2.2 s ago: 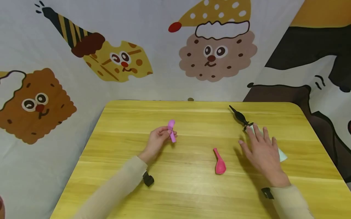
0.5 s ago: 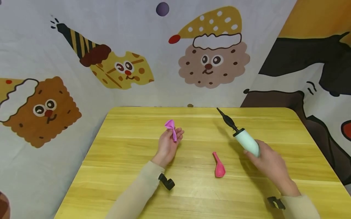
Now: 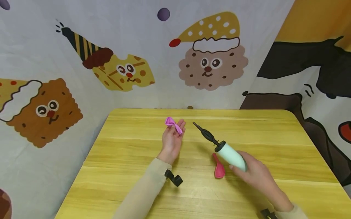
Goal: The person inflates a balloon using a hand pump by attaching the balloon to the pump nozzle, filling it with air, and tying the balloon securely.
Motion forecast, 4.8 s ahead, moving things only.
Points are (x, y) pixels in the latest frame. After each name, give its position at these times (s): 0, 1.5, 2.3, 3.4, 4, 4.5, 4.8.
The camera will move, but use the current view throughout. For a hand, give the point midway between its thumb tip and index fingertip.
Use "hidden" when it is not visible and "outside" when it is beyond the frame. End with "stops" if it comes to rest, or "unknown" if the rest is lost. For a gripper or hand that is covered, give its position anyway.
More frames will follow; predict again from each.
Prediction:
light purple balloon: (173, 124) (179, 126) (175, 125) (171, 116) (172, 120) (173, 119) (172, 115)
mint green hand pump with black nozzle: (227, 153) (215, 154) (209, 152) (201, 149) (200, 154) (201, 151) (202, 148)
left hand: (174, 123) (184, 124) (188, 128) (180, 120) (184, 125) (184, 122) (181, 120)
right hand: (234, 160) (221, 160) (216, 158) (206, 156) (204, 160) (205, 157) (207, 155)

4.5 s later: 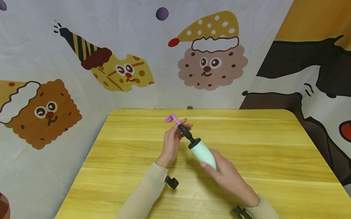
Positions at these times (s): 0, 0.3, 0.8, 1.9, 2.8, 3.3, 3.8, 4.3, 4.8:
mint green hand pump with black nozzle: (200, 151) (201, 148) (203, 151) (202, 152) (200, 149) (199, 148) (206, 146) stops
left hand: (183, 122) (180, 120) (182, 123) (180, 126) (177, 125) (178, 125) (175, 125) (179, 127) (176, 129)
right hand: (205, 157) (206, 155) (208, 157) (207, 158) (205, 155) (205, 153) (212, 153) (215, 152) (211, 154)

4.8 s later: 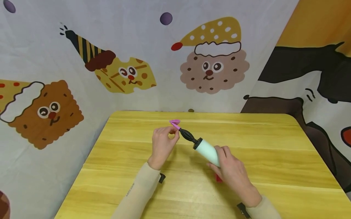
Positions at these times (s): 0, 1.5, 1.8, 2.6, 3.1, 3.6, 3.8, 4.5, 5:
light purple balloon: (175, 123) (176, 122) (176, 123) (173, 124) (171, 120) (166, 120) (166, 119) (166, 120) (163, 122)
mint green hand pump with black nozzle: (205, 150) (206, 147) (206, 147) (204, 147) (199, 148) (194, 152) (195, 152) (192, 152) (188, 154)
left hand: (178, 132) (180, 132) (179, 132) (177, 133) (178, 122) (172, 121) (172, 120) (173, 123) (172, 125)
right hand: (213, 157) (216, 153) (215, 154) (213, 153) (206, 154) (199, 158) (199, 158) (196, 160) (193, 159)

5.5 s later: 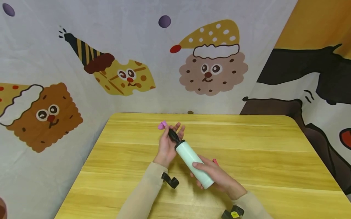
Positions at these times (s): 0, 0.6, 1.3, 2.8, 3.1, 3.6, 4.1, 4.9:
light purple balloon: (162, 125) (150, 115) (147, 117) (134, 113) (147, 116) (155, 114) (140, 113) (150, 113)
mint green hand pump with black nozzle: (188, 156) (186, 158) (187, 159) (190, 166) (186, 162) (184, 153) (186, 156) (185, 150)
left hand: (171, 126) (161, 124) (155, 120) (147, 119) (159, 124) (166, 125) (153, 120) (164, 123)
right hand: (192, 161) (191, 165) (193, 167) (197, 170) (191, 168) (187, 158) (192, 165) (192, 163)

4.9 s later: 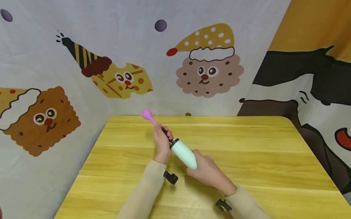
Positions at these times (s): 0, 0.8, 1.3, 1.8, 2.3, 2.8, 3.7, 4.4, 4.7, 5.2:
light purple balloon: (148, 115) (139, 115) (144, 118) (132, 116) (148, 117) (151, 116) (135, 113) (145, 116) (139, 115) (140, 114)
mint green hand pump with black nozzle: (182, 152) (185, 161) (178, 153) (184, 163) (181, 153) (183, 152) (185, 161) (181, 154) (179, 155) (188, 160)
left hand: (161, 125) (151, 124) (157, 127) (145, 124) (162, 128) (161, 123) (148, 122) (159, 126) (153, 123) (155, 124)
right hand: (190, 164) (193, 172) (186, 165) (192, 174) (187, 165) (187, 164) (192, 174) (186, 166) (186, 167) (196, 171)

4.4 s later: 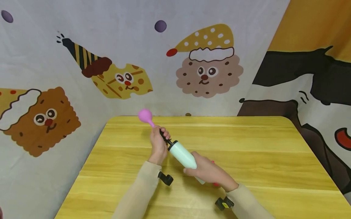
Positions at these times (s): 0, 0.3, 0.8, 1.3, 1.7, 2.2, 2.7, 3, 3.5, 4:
light purple balloon: (145, 116) (139, 116) (140, 115) (146, 118) (134, 114) (146, 114) (148, 114) (135, 117) (148, 120) (140, 116)
mint green hand pump with black nozzle: (181, 155) (179, 155) (188, 160) (178, 151) (187, 164) (182, 156) (182, 153) (187, 165) (182, 157) (181, 159)
left hand: (159, 127) (153, 123) (155, 124) (159, 126) (149, 122) (159, 126) (160, 125) (150, 125) (162, 130) (155, 126)
right hand: (186, 166) (186, 167) (196, 171) (186, 163) (192, 176) (185, 167) (187, 166) (193, 176) (188, 168) (186, 169)

